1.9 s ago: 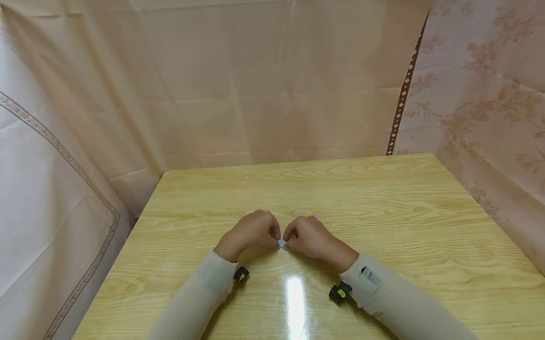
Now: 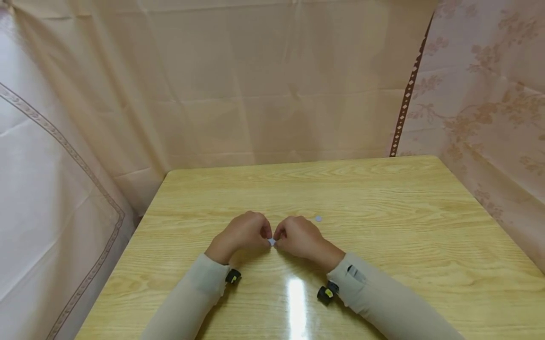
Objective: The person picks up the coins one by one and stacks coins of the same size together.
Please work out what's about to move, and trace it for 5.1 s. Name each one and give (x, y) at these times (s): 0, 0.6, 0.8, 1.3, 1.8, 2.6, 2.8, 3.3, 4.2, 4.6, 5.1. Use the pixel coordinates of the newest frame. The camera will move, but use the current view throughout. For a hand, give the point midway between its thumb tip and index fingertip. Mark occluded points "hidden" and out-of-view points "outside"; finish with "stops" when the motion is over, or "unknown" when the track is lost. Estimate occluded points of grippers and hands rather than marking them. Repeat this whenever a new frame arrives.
small silver coin: hidden hidden hidden (313, 230) (313, 230) (314, 231) (317, 233) (321, 239) (315, 250) stops
left hand: (269, 243) (272, 240) (275, 236) (283, 227) (291, 227) (304, 216) (305, 216) (311, 219) (318, 221) (317, 223) (310, 221)
right hand: (276, 242) (287, 230) (291, 224) (304, 215) (312, 213) (315, 230) (318, 231) (322, 238) (316, 250) stops

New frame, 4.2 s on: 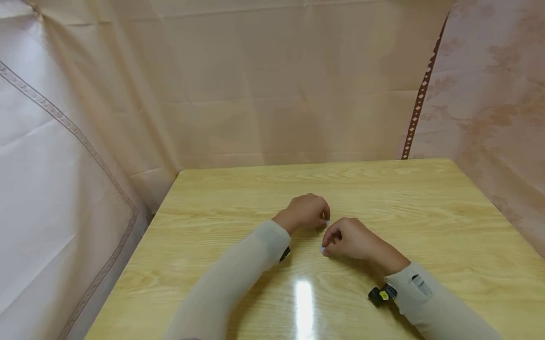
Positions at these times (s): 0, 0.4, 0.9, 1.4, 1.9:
small silver coin: (328, 222) (327, 224) (320, 221) (314, 215) (308, 210)
left hand: (327, 222) (326, 224) (318, 222) (314, 216) (310, 211)

